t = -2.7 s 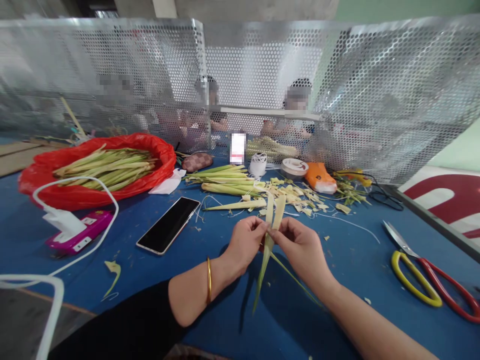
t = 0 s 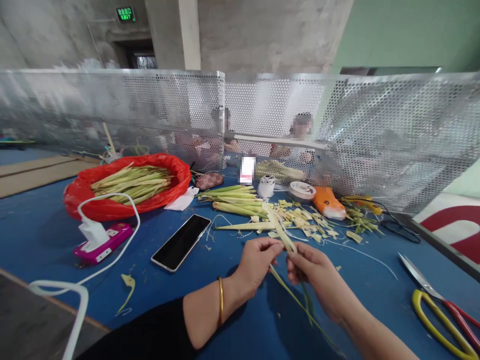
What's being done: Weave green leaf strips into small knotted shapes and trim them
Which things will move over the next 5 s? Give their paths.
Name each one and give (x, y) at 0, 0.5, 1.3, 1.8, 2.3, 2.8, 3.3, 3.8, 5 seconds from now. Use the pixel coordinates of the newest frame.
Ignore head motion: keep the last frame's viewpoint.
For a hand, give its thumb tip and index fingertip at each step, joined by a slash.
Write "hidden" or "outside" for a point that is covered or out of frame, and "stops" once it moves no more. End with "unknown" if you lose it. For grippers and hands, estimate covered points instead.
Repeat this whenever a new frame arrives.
wide green leaf strip: (291, 250) (301, 282) (293, 301) stops
broad pale corn husk: hidden hidden hidden (254, 186) (287, 225) (288, 226) (281, 239) (282, 232) hidden
left hand: (282, 244)/(287, 249) (232, 205)/(238, 204) (233, 195)/(234, 199) (237, 188)/(239, 190) (264, 220)/(268, 223) (256, 207)/(245, 204) (278, 229)/(274, 233) (288, 237)/(282, 239) (245, 226)/(244, 226)
right hand: (283, 249)/(288, 260) (303, 294)/(311, 305) (296, 274)/(299, 272) (295, 269)/(300, 270) (312, 229)/(307, 217) (300, 235)/(299, 241) (291, 238)/(294, 254) (295, 239)/(291, 246) (290, 240)/(286, 244)

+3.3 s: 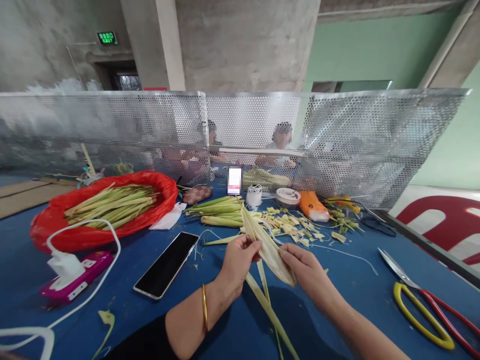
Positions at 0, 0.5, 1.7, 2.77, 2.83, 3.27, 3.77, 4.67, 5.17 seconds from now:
long tapered pale husk: (227, 240) (227, 240) (245, 237) (264, 251) (266, 250) (267, 238) (261, 241) stops
small green corn ear: hidden hidden hidden (235, 217) (236, 217) (228, 214) (177, 198) (278, 254) (270, 251)
left hand: (265, 240)/(262, 245) (274, 247)/(270, 250) (235, 239)/(234, 240) (221, 223)/(222, 221) (221, 222)/(222, 220) (217, 210)/(216, 212) (170, 197)/(167, 200) (281, 255)/(274, 262) (273, 245)/(272, 249)
right hand: (278, 248)/(282, 264) (281, 249)/(279, 256) (277, 250)/(274, 254) (284, 253)/(279, 256) (285, 252)/(279, 255) (281, 245)/(274, 238) (276, 261)/(272, 250) (275, 249)/(278, 257) (277, 252)/(278, 251)

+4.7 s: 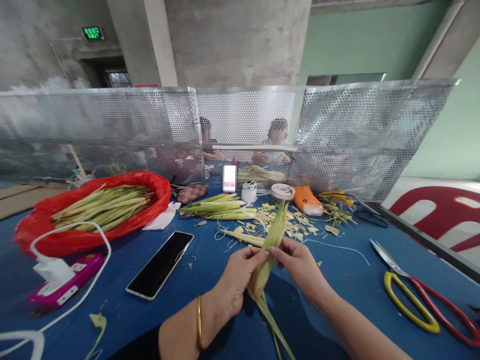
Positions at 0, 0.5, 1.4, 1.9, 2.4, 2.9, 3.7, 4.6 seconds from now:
small green corn ear: (269, 250) (260, 247) (260, 245) (242, 243) (215, 212) (204, 219) stops
yellow-green husk leaf: hidden (274, 227) (275, 234) (293, 229) (285, 232) (284, 240) (274, 240) (266, 245)
left hand: (273, 251)/(267, 258) (265, 242)/(265, 246) (268, 248)/(269, 247) (245, 236)/(246, 238) (220, 205)/(214, 199) (279, 253)/(267, 260) (266, 243)/(262, 247) (275, 254)/(269, 254)
right hand: (267, 245)/(271, 253) (269, 248)/(270, 247) (267, 249)/(268, 252) (284, 239)/(287, 242) (281, 235)/(283, 241) (271, 246)/(272, 245) (276, 241)/(275, 243) (268, 261)/(264, 256)

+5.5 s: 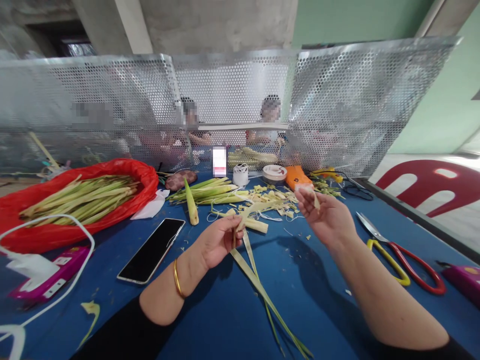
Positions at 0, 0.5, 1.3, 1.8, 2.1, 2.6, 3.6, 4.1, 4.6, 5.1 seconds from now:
yellow-green husk leaf: (239, 228) (247, 221) (264, 255) (259, 252) (239, 222) (249, 224) (239, 220) (248, 207) (262, 207) (270, 208)
short pale husk sliver: (315, 200) (306, 193) (305, 208) stops
red and yellow scissors: (389, 249) (389, 249) (389, 249) (389, 249) (389, 249) (389, 249) (389, 250) (398, 247) (355, 254) (327, 241)
left hand: (244, 219)/(239, 223) (250, 220)/(248, 221) (277, 265)/(267, 264) (266, 238)/(264, 240) (248, 221)/(242, 223) (254, 224)/(252, 224) (249, 220)/(246, 229) (263, 208)/(261, 217) (279, 203)/(274, 212) (284, 209)/(277, 218)
right hand: (313, 196)/(308, 190) (289, 205)/(294, 211) (274, 210)/(271, 210) (271, 210)/(267, 211) (247, 241)/(250, 241) (255, 233)/(261, 246) (382, 246)/(382, 246) (387, 240)/(393, 249) (327, 260)/(318, 233) (303, 248)/(299, 230)

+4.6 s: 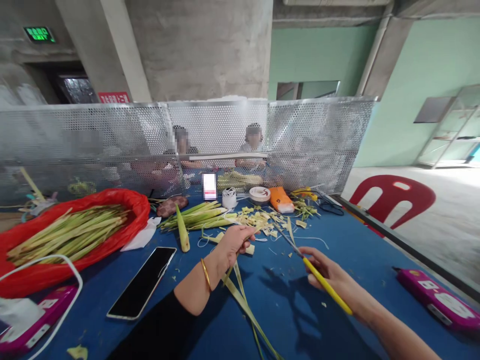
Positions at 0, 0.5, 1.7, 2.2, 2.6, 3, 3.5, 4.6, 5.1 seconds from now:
wide green leaf strip: (248, 314) (248, 314) (248, 314) (248, 314) (248, 314) (248, 314) (248, 314) (236, 281) (235, 278)
yellow-green husk leaf: (248, 231) (255, 231) (226, 264) (227, 272) (223, 267) (223, 267) (205, 246) (226, 277) (229, 281)
red and yellow scissors: (311, 268) (293, 261) (332, 266) stops
left hand: (261, 227)/(259, 235) (267, 232)/(262, 240) (239, 263)/(231, 272) (238, 274)/(242, 275) (235, 265)/(237, 269) (235, 263)/(233, 271) (218, 241)/(216, 249) (232, 241)/(242, 242) (237, 247)/(249, 249)
right hand: (301, 276)/(296, 251) (282, 267)/(281, 250) (289, 241)/(297, 234) (249, 216)/(250, 211) (266, 215)/(256, 210) (263, 222)/(250, 220) (248, 233)/(249, 236) (231, 265)/(242, 276) (234, 258)/(243, 274)

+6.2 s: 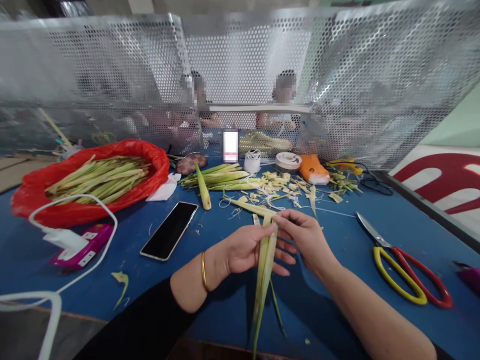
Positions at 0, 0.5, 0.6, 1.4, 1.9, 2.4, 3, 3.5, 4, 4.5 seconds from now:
wide green leaf strip: (264, 275) (264, 276) (265, 275) (258, 269) (250, 264) (241, 259) (256, 249) (255, 254) (244, 244) (261, 199)
narrow green leaf strip: (272, 290) (272, 290) (272, 290) (272, 290) (272, 290) (281, 260) (269, 249) (265, 253) (248, 244) (269, 196)
yellow-green husk leaf: (263, 270) (262, 271) (263, 271) (257, 267) (248, 263) (240, 258) (254, 247) (253, 252) (242, 243) (258, 199)
left hand: (276, 225)/(293, 240) (277, 227)/(294, 241) (277, 228)/(294, 242) (279, 227)/(290, 240) (271, 212)/(277, 236) (257, 206)/(259, 215) (260, 205)/(270, 216) (263, 210)/(270, 214) (256, 203)/(258, 208) (265, 198)/(264, 210)
right hand: (273, 216)/(276, 223) (276, 215)/(278, 219) (276, 214)/(278, 219) (276, 214)/(278, 220) (281, 208)/(276, 215) (269, 239)/(269, 244) (261, 228)/(270, 241) (258, 228)/(267, 241) (289, 225)/(290, 230) (390, 259)/(384, 253)

